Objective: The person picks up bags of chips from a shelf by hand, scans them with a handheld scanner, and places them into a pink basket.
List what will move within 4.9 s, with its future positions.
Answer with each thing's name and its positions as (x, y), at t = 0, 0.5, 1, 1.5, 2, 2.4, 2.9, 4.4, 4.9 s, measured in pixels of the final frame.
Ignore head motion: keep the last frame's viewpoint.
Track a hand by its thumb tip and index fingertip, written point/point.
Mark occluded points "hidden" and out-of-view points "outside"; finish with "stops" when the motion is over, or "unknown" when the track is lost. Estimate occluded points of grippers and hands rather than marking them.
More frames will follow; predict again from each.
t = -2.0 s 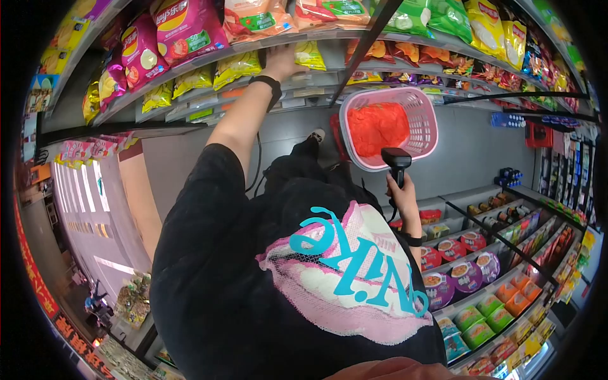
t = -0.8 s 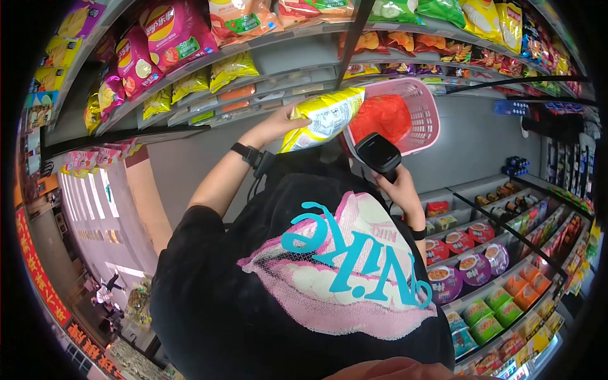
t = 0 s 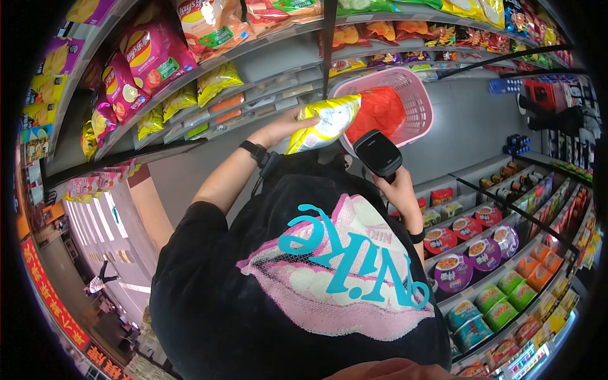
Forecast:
black handheld barcode scanner: (379, 156) (391, 160) (404, 174) (403, 191) (400, 205) (404, 197) (381, 160) (335, 162) (333, 166)
yellow chip bag: (325, 123) (340, 122) (367, 121) (386, 122) (377, 132) (375, 134) (362, 135) stops
yellow chip bag: (219, 83) (219, 83) (219, 83) (219, 83) (219, 83) (219, 83) (219, 83) (248, 115) (274, 132)
left hand: (318, 121)/(321, 113) (337, 121)/(338, 110) (380, 124)/(375, 109) (392, 121)/(383, 115) (377, 136)/(380, 125) (363, 133)/(359, 131) (271, 108)/(270, 103) (248, 141)/(240, 102) (274, 146)/(277, 122)
right hand: (374, 177)/(377, 164) (384, 179)/(387, 169) (395, 189)/(399, 185) (391, 202)/(397, 201) (388, 214)/(393, 213) (393, 208)/(398, 206) (378, 176)/(380, 172) (335, 184)/(338, 167) (334, 188)/(337, 169)

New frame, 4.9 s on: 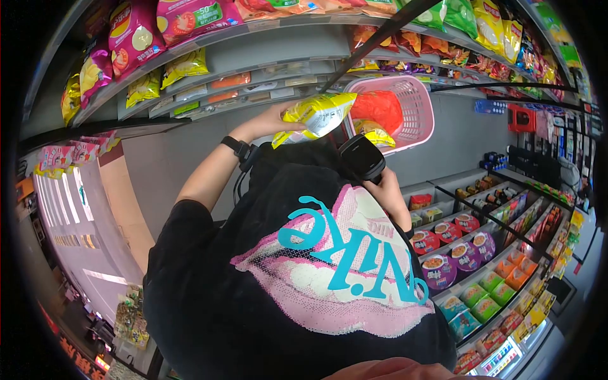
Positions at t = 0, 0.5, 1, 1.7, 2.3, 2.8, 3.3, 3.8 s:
black handheld barcode scanner: (363, 160) (391, 170) (411, 180) (407, 175) (398, 163) (380, 144) (383, 151) (384, 154)
yellow chip bag: (316, 116) (365, 115) (377, 105) (378, 113) (381, 106) stops
yellow chip bag: (184, 66) (184, 66) (184, 66) (184, 66) (184, 66) (184, 66) (196, 61) (286, 48)
left hand: (305, 130)/(306, 105) (349, 129)/(354, 101) (375, 117)/(375, 97) (366, 116)/(363, 99) (337, 99)/(340, 93) (208, 59)/(190, 50) (209, 61)/(176, 58) (292, 69)/(255, 32)
right hand: (363, 182)/(366, 164) (386, 191)/(391, 177) (407, 196)/(411, 186) (404, 192)/(407, 182) (392, 179)/(395, 173) (377, 163)/(380, 155) (379, 171)/(383, 164) (381, 173)/(384, 163)

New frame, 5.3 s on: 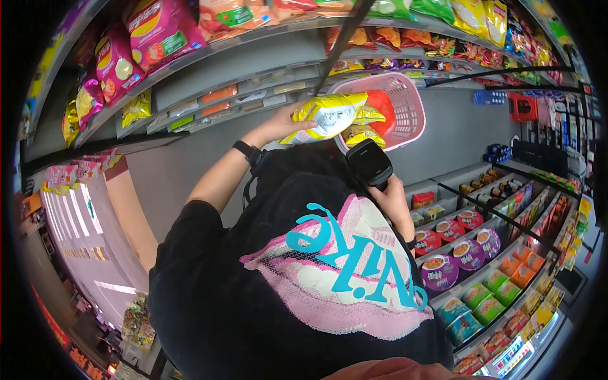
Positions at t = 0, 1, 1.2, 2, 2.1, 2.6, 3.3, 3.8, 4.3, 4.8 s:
black handheld barcode scanner: (369, 164) (411, 179) (416, 180) (421, 172) (420, 170) (416, 175) (411, 166) (404, 160) (399, 161) (397, 157)
yellow chip bag: (326, 116) (381, 116) (376, 115) (365, 111) (366, 110) (366, 113) (353, 110) (353, 110) (355, 109) (366, 100)
left hand: (317, 126)/(316, 104) (377, 126)/(391, 103) (370, 125)/(388, 111) (367, 118)/(378, 116) (363, 119)/(376, 114) (364, 108)/(378, 102) (338, 117)/(342, 89) (336, 117)/(336, 94) (349, 100)/(333, 97) (360, 92)/(350, 87)
right hand: (370, 186)/(373, 168) (409, 196)/(414, 182) (414, 196)/(419, 183) (421, 187)/(424, 176) (420, 184)/(423, 173) (415, 189)/(418, 178) (410, 180)/(413, 171) (403, 174)/(406, 165) (400, 175)/(403, 167) (397, 171)/(401, 161)

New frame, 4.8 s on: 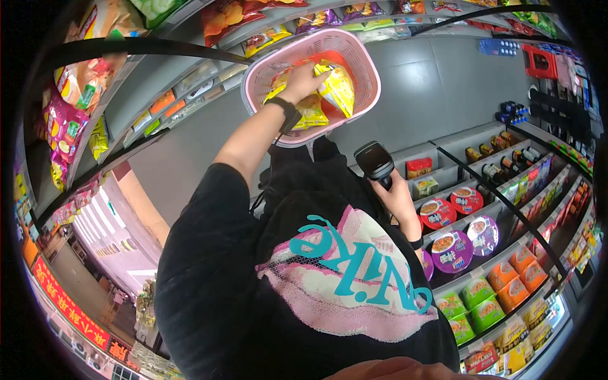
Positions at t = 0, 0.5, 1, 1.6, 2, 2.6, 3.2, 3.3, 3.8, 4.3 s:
black handheld barcode scanner: (375, 163) (359, 155) (338, 153) (290, 153) (263, 158) (237, 157) (242, 155) (244, 156) (245, 169) (255, 178)
yellow chip bag: (335, 87) (275, 88) (274, 80) (258, 94) (277, 81) stops
yellow chip bag: (99, 138) (99, 138) (99, 138) (99, 138) (99, 138) (99, 138) (103, 149) (108, 144) (115, 121) (142, 95)
left hand: (329, 74)/(318, 67) (247, 87)/(251, 92) (252, 84)/(254, 98) (238, 103)/(229, 108) (210, 115)/(211, 117) (95, 164)/(90, 172) (103, 151)/(103, 154) (107, 147)/(108, 149) (130, 148)/(110, 134) (135, 122)/(114, 105)
right hand: (373, 183)/(380, 167) (361, 176)/(367, 159) (339, 176)/(345, 158) (291, 178)/(298, 161) (262, 181)/(273, 166) (239, 181)/(249, 167) (245, 179)/(254, 164) (248, 181)/(255, 165) (248, 192)/(256, 176) (254, 199)/(263, 183)

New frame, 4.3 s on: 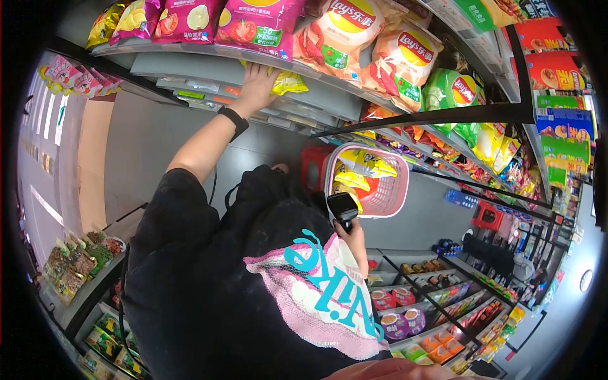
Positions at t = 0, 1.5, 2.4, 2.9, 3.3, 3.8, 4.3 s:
black handheld barcode scanner: (343, 209) (386, 228) (391, 243) (391, 241) (391, 239) stops
yellow chip bag: (283, 82) (382, 193) (382, 174) (372, 169) (369, 178) stops
left hand: (274, 95)/(281, 67) (369, 210)/(395, 187) (387, 183)/(375, 166) (378, 175)/(363, 163) (363, 175)/(363, 168) (362, 161)/(375, 149) (349, 167)/(364, 155)
right hand: (335, 222)/(343, 215) (378, 240)/(381, 234) (385, 251)/(386, 250) (387, 250)/(388, 246) (387, 248)/(389, 245) stops

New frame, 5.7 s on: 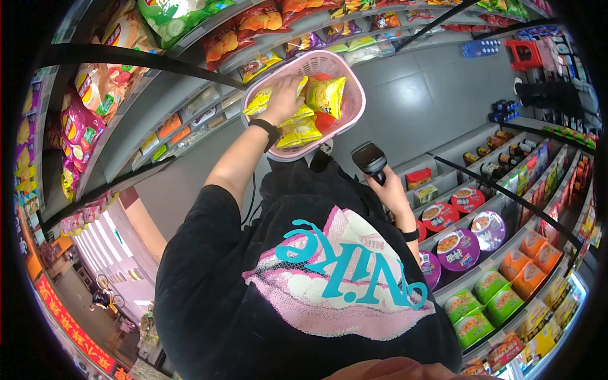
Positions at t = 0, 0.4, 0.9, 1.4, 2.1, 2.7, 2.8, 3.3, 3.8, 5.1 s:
black handheld barcode scanner: (370, 161) (357, 152) (302, 144) (279, 155) (269, 173) (304, 170) (306, 172) (347, 178) (393, 175) (391, 186)
yellow chip bag: (274, 97) (283, 92) (288, 91) stops
left hand: (301, 97)/(300, 77) (266, 111)/(267, 99) (192, 148)/(188, 137) (156, 128)/(156, 120) (188, 132)/(192, 126) (145, 34)/(90, 35) (140, 16)/(104, 17) (148, 16)/(122, 15) (159, 9)/(132, 2) (183, 2)/outside
right hand: (368, 178)/(375, 168) (355, 170)/(361, 161) (302, 163)/(311, 155) (278, 176)/(287, 163) (266, 193)/(280, 180) (301, 191)/(314, 177) (305, 194)/(318, 180) (344, 197)/(353, 185) (381, 188)/(387, 183) (382, 198)/(388, 196)

